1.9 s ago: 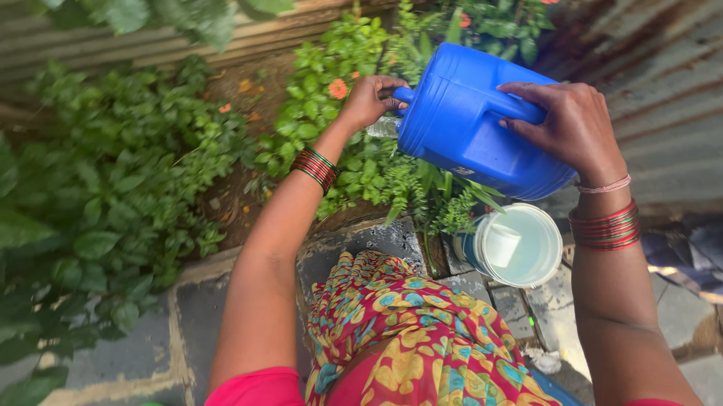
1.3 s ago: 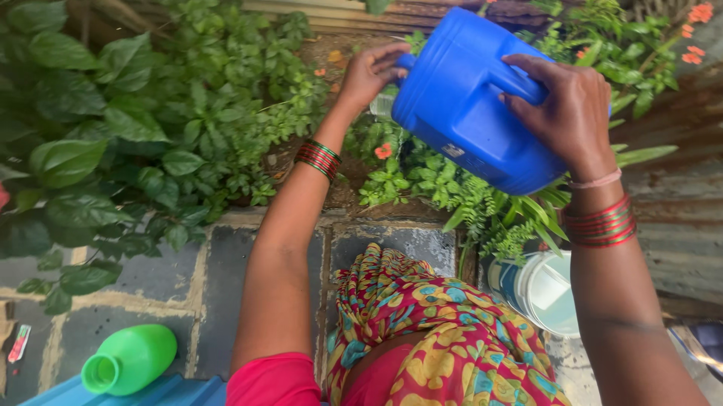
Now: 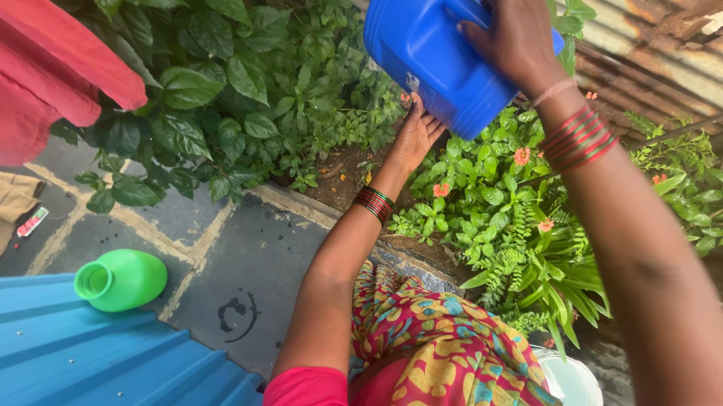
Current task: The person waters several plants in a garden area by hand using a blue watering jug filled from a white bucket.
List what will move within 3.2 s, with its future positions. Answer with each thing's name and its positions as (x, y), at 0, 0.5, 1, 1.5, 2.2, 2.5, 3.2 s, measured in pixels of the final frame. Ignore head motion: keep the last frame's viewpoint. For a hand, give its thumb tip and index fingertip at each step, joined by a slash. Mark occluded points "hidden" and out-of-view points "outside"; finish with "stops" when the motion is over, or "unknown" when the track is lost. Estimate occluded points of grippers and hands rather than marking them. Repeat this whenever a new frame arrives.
blue plastic watering jug: (446, 54) (384, 50) (371, 49) (370, 52) (368, 60) (370, 67) (428, 65)
left hand: (413, 99)/(429, 97) (357, 87)/(368, 86) (354, 92)/(358, 81) (356, 95)/(356, 81) (349, 98)/(346, 84) (351, 104)/(351, 90) (400, 100)/(407, 90)
right hand: (469, 32)/(485, 6) (400, 27)/(404, 2) (395, 15)/(405, 8) (399, 25)/(405, 7) (400, 28)/(407, 14) (395, 38)/(399, 19) (452, 34)/(458, 16)

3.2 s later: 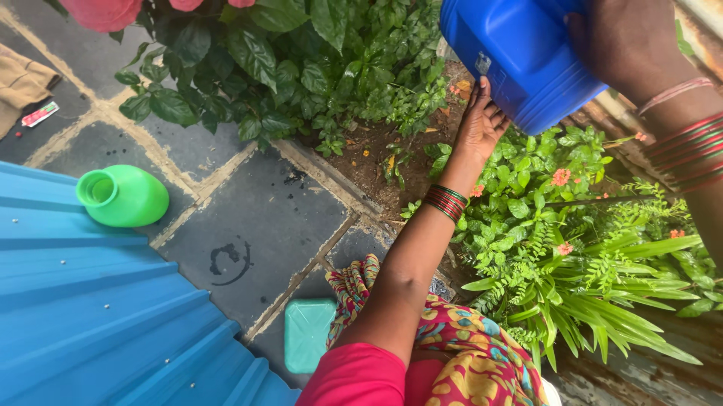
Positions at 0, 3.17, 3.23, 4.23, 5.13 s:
blue plastic watering jug: (525, 54) (549, 52) (547, 58) (509, 116) (451, 92)
left hand: (481, 84)/(481, 77) (502, 69)/(498, 64) (503, 80)/(501, 76) (471, 161)/(481, 160) (423, 138)/(440, 134)

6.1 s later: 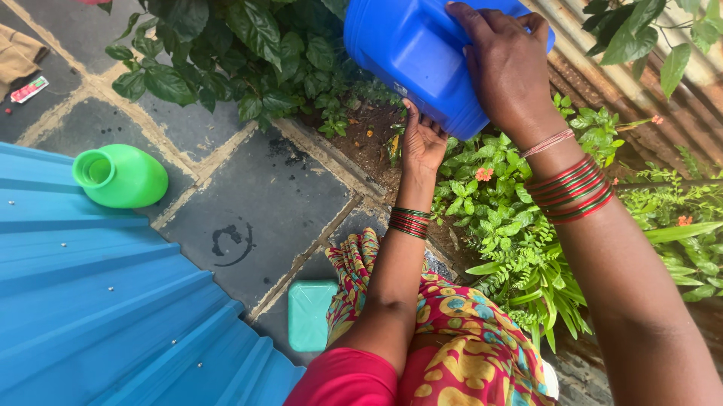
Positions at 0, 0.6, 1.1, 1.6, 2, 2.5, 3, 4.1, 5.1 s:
blue plastic watering jug: (429, 51) (436, 58) (483, 63) (517, 73) (573, 99) (624, 131) (656, 164) outside outside
left hand: (407, 108)/(422, 96) (407, 103)/(425, 94) (434, 98)/(447, 100) (464, 107)/(470, 108) (510, 122)/(512, 124) (553, 149)/(556, 152) (579, 174)/(577, 176) (632, 269)/(626, 272) (643, 311)/(638, 303)
right hand: (472, 52)/(458, 9) (481, 53)/(468, 8) (522, 51)/(528, 8) (567, 69)/(574, 28) (633, 92)/(642, 56) (696, 140)/(708, 99) outside outside outside

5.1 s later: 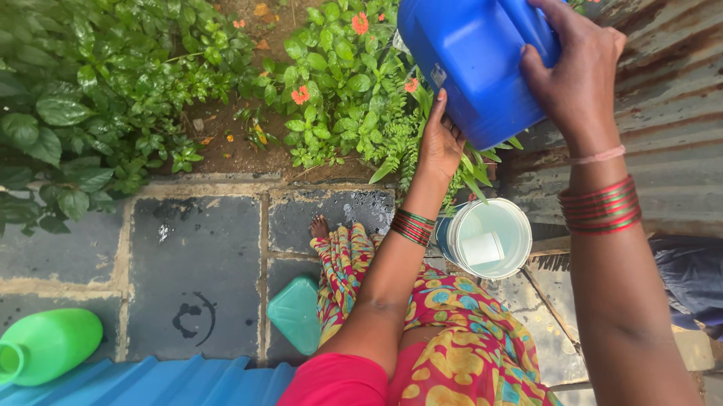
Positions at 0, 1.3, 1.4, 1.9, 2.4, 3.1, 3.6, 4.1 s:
blue plastic watering jug: (482, 59) (465, 28) (457, 28) (422, 21) (402, 20) (410, 24) (414, 33) (435, 40)
left hand: (439, 93)/(451, 89) (437, 65)/(459, 64) (433, 65)/(456, 65) (412, 65)/(430, 57) (401, 66)/(428, 54) (404, 65)/(422, 63) (406, 73)/(431, 71) (423, 77)/(449, 78)
right hand: (530, 56)/(536, 11) (513, 16)/outside (506, 12)/outside outside outside outside (456, 1)/outside (479, 11)/outside

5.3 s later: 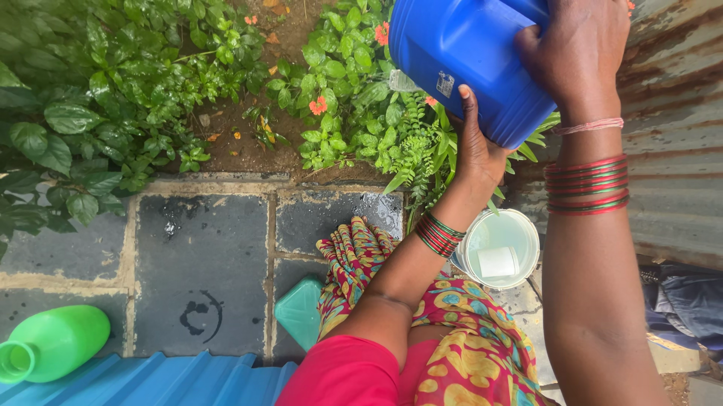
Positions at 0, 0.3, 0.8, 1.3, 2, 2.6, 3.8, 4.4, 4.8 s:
blue plastic watering jug: (477, 59) (488, 52) (494, 43) (546, 49) (530, 59) (456, 51) (460, 106) (548, 160) (588, 181)
left hand: (464, 96)/(474, 86) (471, 88)/(452, 87) (472, 82)/(476, 75) (512, 83)/(507, 76) (503, 104)/(512, 92) (440, 104)/(448, 91) (445, 152)/(435, 143) (522, 199)/(493, 184) (555, 213)/(542, 193)
right hand: (545, 35)/(550, 5) (564, 38)/outside (569, 37)/(575, 5) (619, 56)/(630, 16) (603, 59)/(608, 22) (518, 46)/outside (517, 103)/(499, 59) (610, 168)/(605, 127) (655, 197)/(657, 161)

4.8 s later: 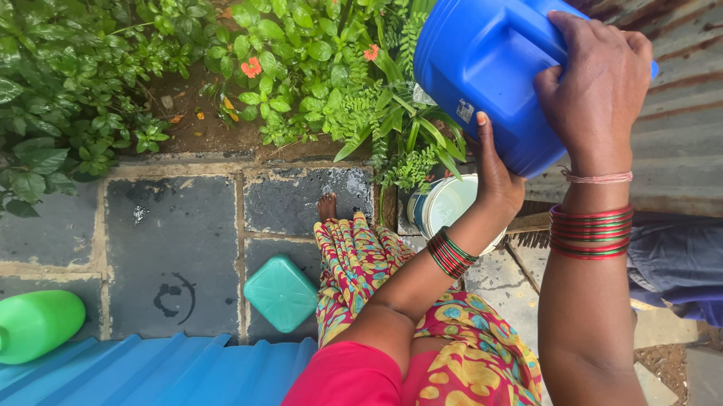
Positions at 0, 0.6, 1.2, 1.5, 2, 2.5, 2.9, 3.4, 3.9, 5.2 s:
blue plastic watering jug: (508, 79) (527, 92) (503, 82) (500, 83) (513, 90) (557, 120) (583, 143) (580, 122) (593, 45) outside
left hand: (480, 121)/(480, 114) (494, 131)/(495, 126) (473, 128)/(467, 124) (471, 127)/(469, 121) (481, 133)/(472, 132) (518, 163)/(531, 153) (536, 183)/(547, 173) (530, 156)/(545, 147) (534, 86)/(533, 87) outside
right hand: (568, 78)/(562, 32) (587, 95)/(585, 48) (569, 89)/(564, 38) (571, 89)/(565, 38) (584, 99)/(581, 50) (630, 140)/(628, 94) (651, 168)/(654, 121) (654, 151)/(662, 103) (663, 73)/(685, 13) outside

